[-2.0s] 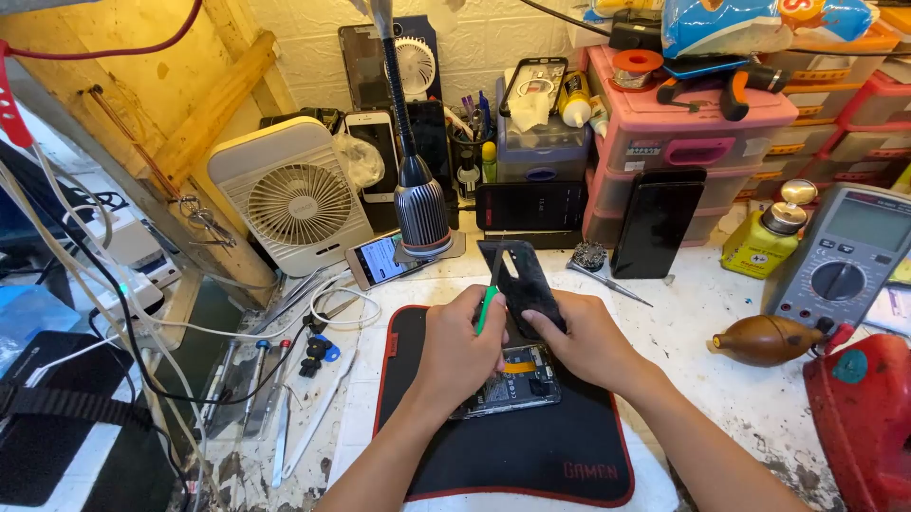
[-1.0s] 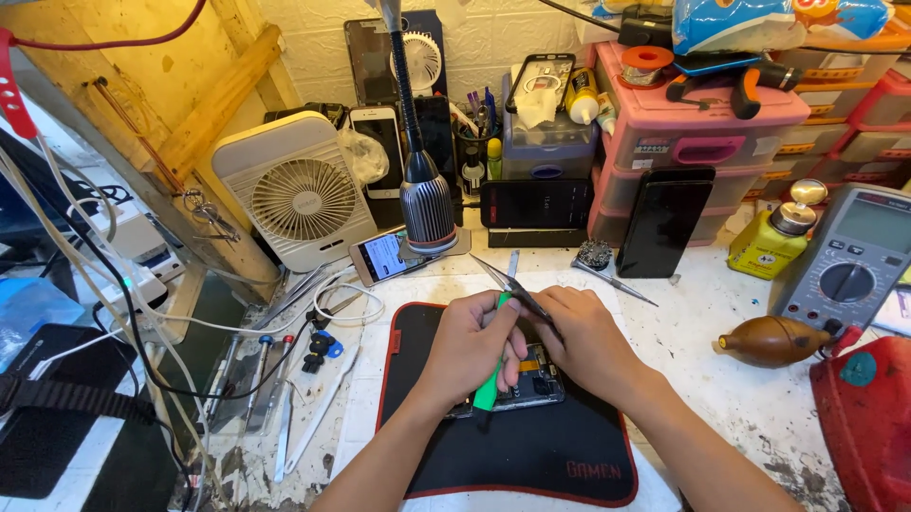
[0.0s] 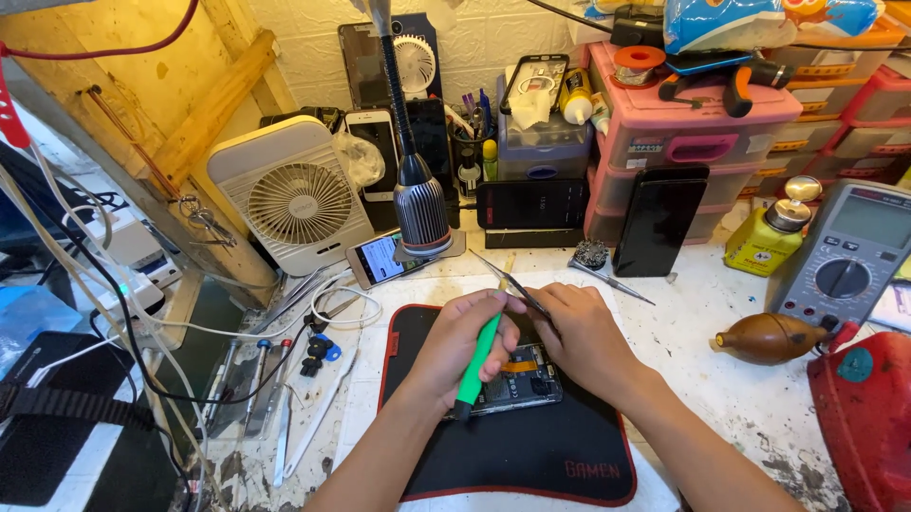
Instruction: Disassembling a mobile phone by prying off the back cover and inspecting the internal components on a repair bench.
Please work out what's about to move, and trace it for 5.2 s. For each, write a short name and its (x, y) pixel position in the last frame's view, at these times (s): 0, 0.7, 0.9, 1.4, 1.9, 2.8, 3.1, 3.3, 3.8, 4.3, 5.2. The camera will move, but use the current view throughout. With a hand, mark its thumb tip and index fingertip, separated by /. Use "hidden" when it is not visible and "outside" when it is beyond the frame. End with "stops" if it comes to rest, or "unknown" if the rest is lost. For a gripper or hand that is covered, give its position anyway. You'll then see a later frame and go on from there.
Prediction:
dark phone back cover: (520, 292) (525, 302) (522, 305) (515, 308) (515, 306) (582, 246) (579, 251) (570, 259) (563, 264) (565, 266) (543, 276)
green utility knife: (481, 353) (478, 310) (478, 313) (474, 309) (430, 299) (409, 321) (402, 327) (404, 330) (402, 328) (441, 312) (497, 350)
left hand: (503, 296)/(525, 306) (508, 297)/(505, 277) (506, 297)/(507, 284) (494, 295)/(498, 287) (436, 276)/(453, 282) (443, 305)/(445, 288) (434, 315)/(430, 276) (434, 315)/(429, 278) (431, 311)/(424, 273) (462, 285)/(462, 294) (508, 308)/(526, 309)
right hand: (532, 315)/(526, 305) (522, 323)/(524, 341) (517, 327)/(519, 342) (513, 332)/(516, 350) (521, 332)/(509, 339) (569, 265)/(561, 272) (566, 268)/(556, 280) (565, 279)/(555, 284) (560, 286)/(550, 288) (561, 286)/(554, 285) (547, 292)/(541, 302)

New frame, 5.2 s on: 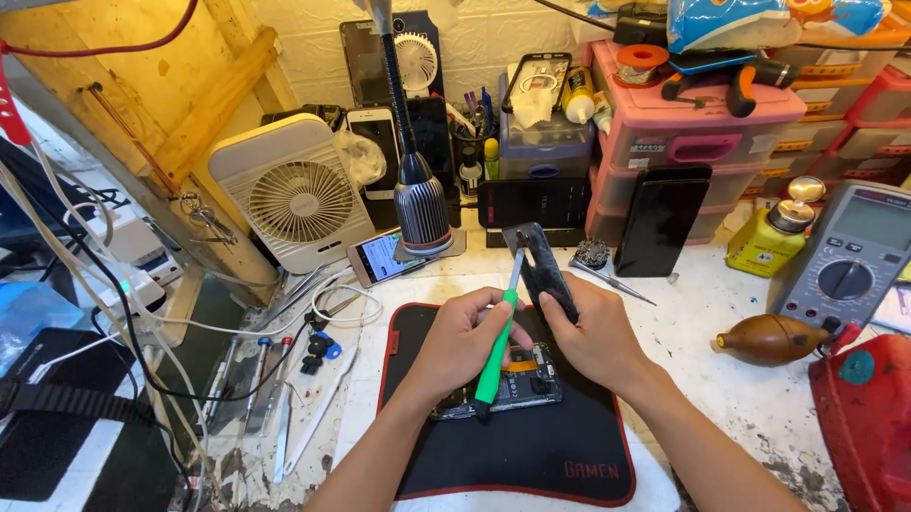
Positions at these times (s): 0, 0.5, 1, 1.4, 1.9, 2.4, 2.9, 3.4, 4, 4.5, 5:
dark phone back cover: (544, 276) (530, 287) (521, 292) (531, 284) (521, 298) (532, 287) (532, 287) (531, 291) (537, 303) (530, 327) (546, 280)
green utility knife: (497, 350) (506, 358) (493, 356) (496, 354) (487, 357) (492, 356) (488, 354) (486, 351) (466, 301) (479, 310) (450, 290)
left hand: (508, 308)/(526, 309) (515, 309)/(533, 313) (510, 307)/(520, 312) (506, 304)/(525, 310) (502, 309)/(520, 315) (508, 310)/(527, 319) (503, 308)/(524, 314) (502, 303)/(519, 309) (488, 290)/(491, 281) (492, 303)/(501, 291) (461, 283)/(460, 284)
right hand: (548, 292)/(541, 302) (532, 309)/(526, 317) (525, 317)/(517, 320) (538, 311)/(528, 313) (528, 322)/(520, 320) (539, 309)/(529, 311) (541, 311)/(532, 313) (537, 313)/(527, 316) (536, 311)/(524, 297) (525, 339)/(504, 308) (547, 296)/(535, 282)

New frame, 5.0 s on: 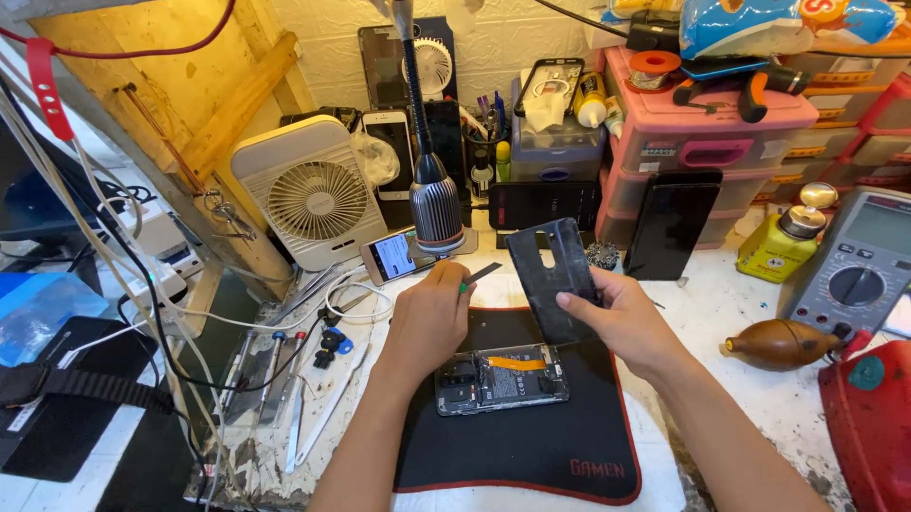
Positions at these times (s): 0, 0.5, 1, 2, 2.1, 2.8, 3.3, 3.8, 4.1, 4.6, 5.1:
dark phone back cover: (555, 282) (564, 269) (561, 281) (517, 365) (512, 361) (508, 362) stops
green utility knife: (460, 290) (414, 309) (418, 306) (411, 316) stops
left hand: (471, 284)/(470, 285) (448, 296)/(436, 305) (442, 303)/(439, 286) (513, 306)/(526, 301) (511, 311)/(516, 292) (510, 307)/(511, 301) (508, 304)/(509, 296) (510, 308)/(514, 300) (509, 311)/(512, 305) stops
right hand: (555, 298)/(544, 284) (563, 286)/(557, 266) (556, 292)/(554, 280) (551, 306)/(540, 292) (545, 306)/(536, 292) (545, 304)/(534, 293) stops

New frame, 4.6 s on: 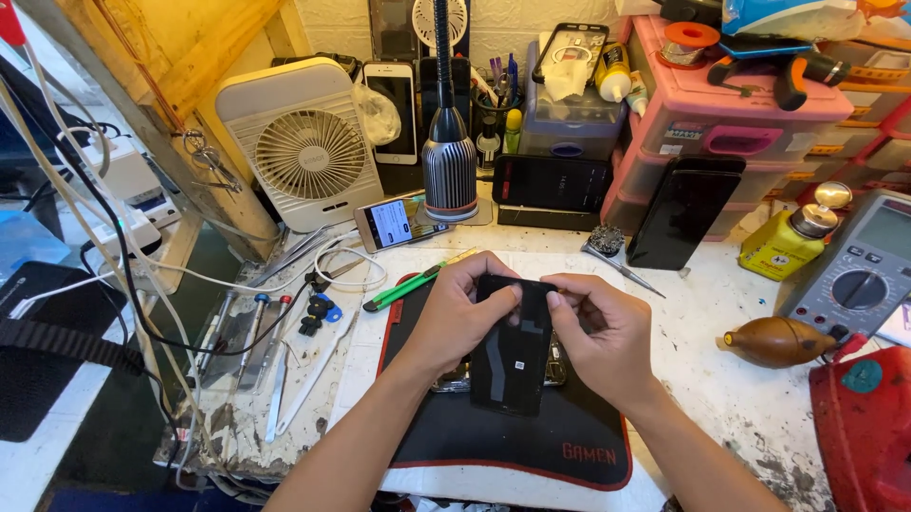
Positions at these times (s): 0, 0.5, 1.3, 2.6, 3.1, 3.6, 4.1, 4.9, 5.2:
dark phone back cover: (512, 344) (508, 344) (512, 352) (513, 351) (523, 360) (521, 361) (526, 360) (525, 373) (550, 370)
left hand: (519, 292)/(522, 285) (520, 290)/(519, 286) (519, 295)/(526, 288) (517, 300)/(524, 296) (533, 307)/(536, 307) (537, 306)/(538, 306) (527, 304)/(539, 297) (539, 297)/(543, 290) (515, 282)/(538, 287)
right hand: (553, 290)/(543, 276) (553, 290)/(543, 276) (558, 292)/(546, 280) (556, 294)/(543, 283) (544, 299)/(533, 296) (538, 294)/(534, 299) (546, 293)/(534, 293) (560, 287)/(550, 291) (558, 275)/(549, 279)

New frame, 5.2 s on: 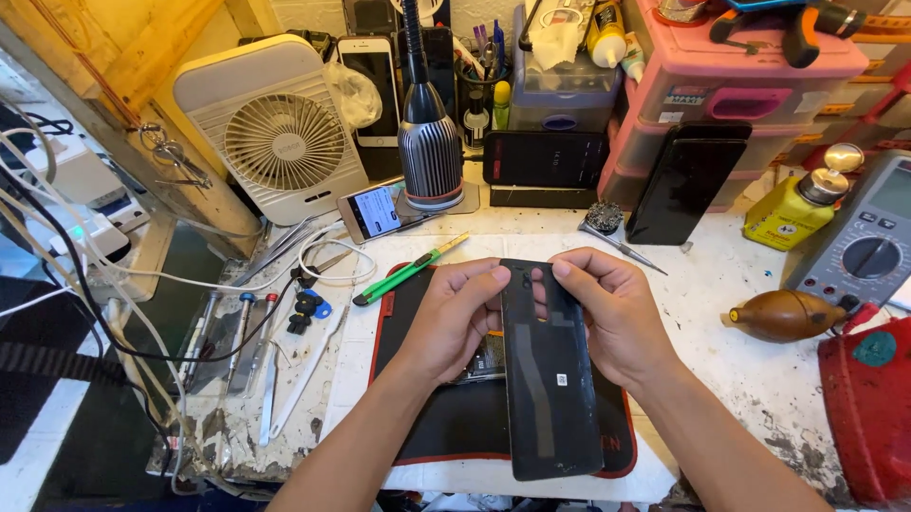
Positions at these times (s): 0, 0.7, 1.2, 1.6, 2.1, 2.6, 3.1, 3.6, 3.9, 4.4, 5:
dark phone back cover: (548, 363) (527, 356) (541, 349) (547, 347) (542, 337) (539, 334) (527, 340) stops
left hand: (508, 270)/(532, 275) (526, 281)/(536, 279) (525, 280)/(541, 276) (513, 277)/(529, 274) (512, 274)/(531, 273) (521, 279)/(531, 268) (530, 284)/(530, 272) stops
right hand: (553, 260)/(543, 265) (549, 272)/(535, 274) (539, 282)/(537, 271) (533, 291)/(532, 274) (533, 294)/(533, 276) (537, 288)/(534, 270) (560, 277)/(530, 262) (561, 280)/(530, 263) (558, 281)/(528, 264) (556, 283)/(522, 263) (542, 279)/(525, 273)

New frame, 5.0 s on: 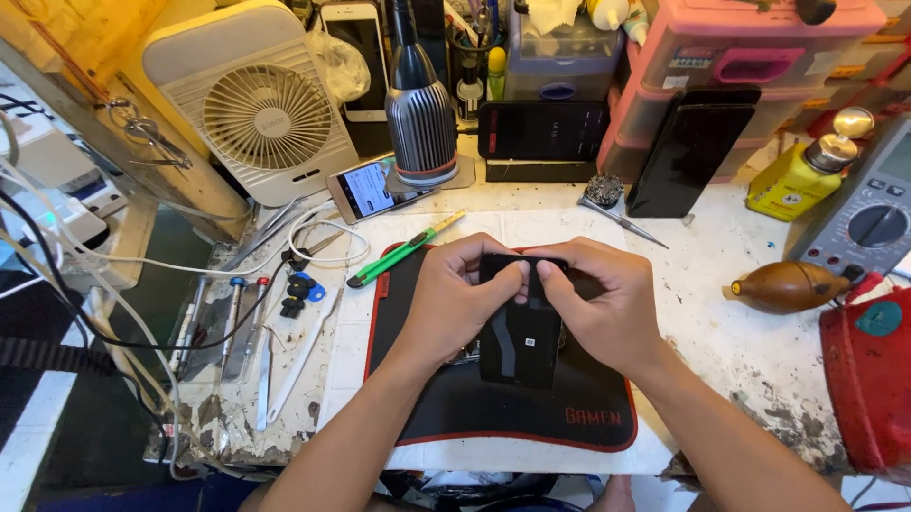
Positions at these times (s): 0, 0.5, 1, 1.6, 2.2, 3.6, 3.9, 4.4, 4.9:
dark phone back cover: (520, 323) (521, 323) (521, 324) (525, 338) (532, 330) (524, 323) (535, 300) (495, 238) (461, 242)
left hand: (524, 265)/(528, 263) (525, 266)/(531, 265) (527, 267)/(536, 266) (534, 277)/(543, 274) (527, 271)/(531, 260) (521, 259)/(523, 255) (544, 273)/(542, 244) (483, 223)/(481, 203) (441, 205)/(499, 202)
right hand: (540, 256)/(522, 249) (538, 256)/(530, 261) (542, 255)/(531, 270) (540, 262)/(530, 263) (547, 254)/(529, 262) (543, 248)/(525, 260) (573, 218)/(548, 227) (529, 244)/(518, 254) (450, 340)/(452, 258)

